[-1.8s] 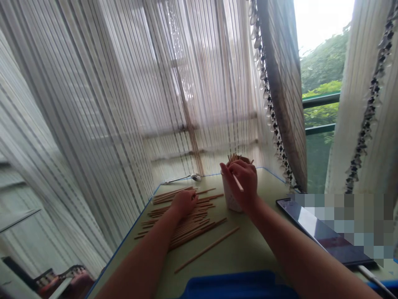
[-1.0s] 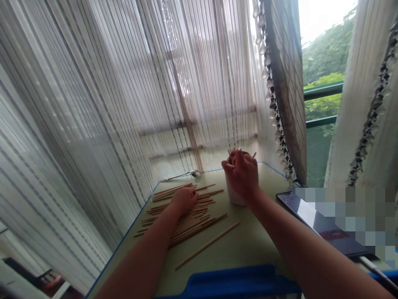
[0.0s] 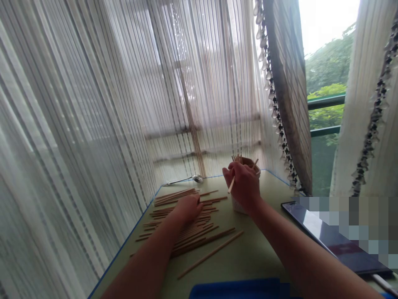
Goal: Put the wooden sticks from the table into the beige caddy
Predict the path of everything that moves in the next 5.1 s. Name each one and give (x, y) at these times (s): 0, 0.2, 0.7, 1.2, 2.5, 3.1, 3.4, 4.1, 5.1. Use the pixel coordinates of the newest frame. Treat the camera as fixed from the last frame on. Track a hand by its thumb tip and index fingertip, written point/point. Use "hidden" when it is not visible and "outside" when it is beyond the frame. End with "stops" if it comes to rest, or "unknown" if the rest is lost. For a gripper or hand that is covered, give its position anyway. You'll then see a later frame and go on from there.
light wooden stick: (231, 185) (232, 187) (229, 197) (235, 200) (250, 154) (262, 158) (249, 167) (254, 168) (254, 168)
left hand: (203, 203)/(199, 204) (203, 204)/(200, 204) (205, 208)/(203, 206) (205, 208)/(203, 206) (205, 206)/(202, 206) (205, 206)/(202, 205) (206, 206)/(202, 205) (205, 212)/(205, 212) (206, 206)/(205, 204)
right hand: (224, 169)/(229, 171) (224, 171)/(227, 173) (220, 178)/(222, 179) (220, 176)/(222, 181) (238, 156)/(239, 172) (239, 156)/(247, 159) (244, 154)/(249, 157) (222, 180)/(220, 173) (212, 194)/(210, 195)

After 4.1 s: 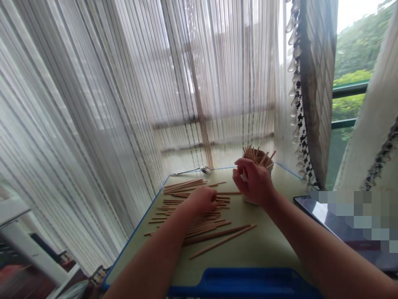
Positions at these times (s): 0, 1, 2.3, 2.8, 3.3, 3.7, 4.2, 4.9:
right hand: (236, 172)/(234, 165) (225, 186)/(222, 186) (227, 184)/(225, 186) (227, 185)/(224, 185) (224, 188)/(221, 187) stops

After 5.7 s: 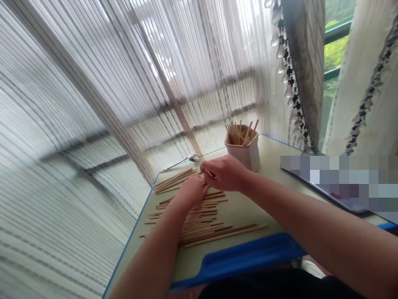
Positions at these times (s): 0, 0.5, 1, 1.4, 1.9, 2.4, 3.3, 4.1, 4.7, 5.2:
brown wooden stick: hidden hidden hidden hidden (210, 153) (211, 156) (206, 155) (206, 157) (206, 159) (207, 162)
left hand: (208, 185)/(206, 184) (210, 186)/(209, 182) (207, 184)/(207, 181) (210, 182)/(207, 181) (199, 167)/(198, 167) (199, 169)/(199, 171) (193, 168)/(194, 171) (194, 167)/(194, 172) (197, 169)/(195, 175) (203, 174)/(199, 177)
right hand: (207, 173)/(205, 174) (204, 178)/(202, 177) (203, 176)/(205, 176) (207, 171)/(208, 171) (207, 167)/(201, 157) (208, 161)/(205, 160) (213, 157)/(212, 134) (215, 157)/(212, 141) (216, 156)/(211, 150) (216, 158)/(215, 157)

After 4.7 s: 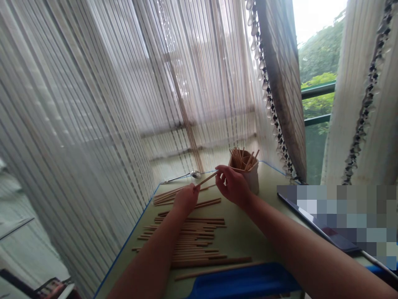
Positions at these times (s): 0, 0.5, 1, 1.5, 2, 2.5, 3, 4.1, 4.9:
brown wooden stick: (209, 178) (210, 181) (211, 178) (213, 176) (219, 178) (238, 180) (237, 173) (237, 181) (238, 188)
beige plastic caddy: (244, 174) (244, 174) (244, 174) (244, 174) (244, 174) (248, 170) (245, 170) (223, 184) (214, 183)
left hand: (199, 186)/(196, 191) (204, 192)/(199, 195) (196, 187)/(196, 189) (199, 187)/(198, 190) (203, 190)/(202, 190) (203, 191)/(201, 189) (204, 191)/(201, 195) (208, 188)/(202, 177) (207, 185)/(197, 181)
right hand: (219, 177)/(215, 171) (219, 179)/(217, 178) (223, 174)/(221, 166) (221, 174)/(221, 165) (218, 170)/(216, 169) (255, 155)/(248, 160) (246, 158)/(242, 166) (259, 154)/(253, 162) (247, 160)/(247, 168)

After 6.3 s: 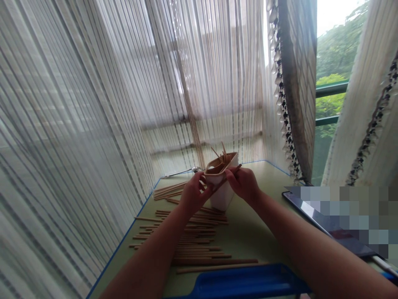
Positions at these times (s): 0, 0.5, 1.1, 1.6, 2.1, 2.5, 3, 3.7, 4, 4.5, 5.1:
left hand: (211, 185)/(207, 176) (212, 185)/(207, 171) (210, 185)/(208, 171) (209, 184)/(207, 170) (210, 184)/(205, 168) (208, 184)/(208, 169) stops
right hand: (226, 171)/(228, 181) (226, 171)/(228, 181) (225, 171)/(228, 181) (223, 169)/(224, 178) (223, 169)/(226, 181) (224, 171)/(229, 184) (234, 165)/(235, 178) (228, 167)/(232, 182) (228, 168)/(231, 181) (226, 169)/(229, 181) (225, 170)/(227, 182)

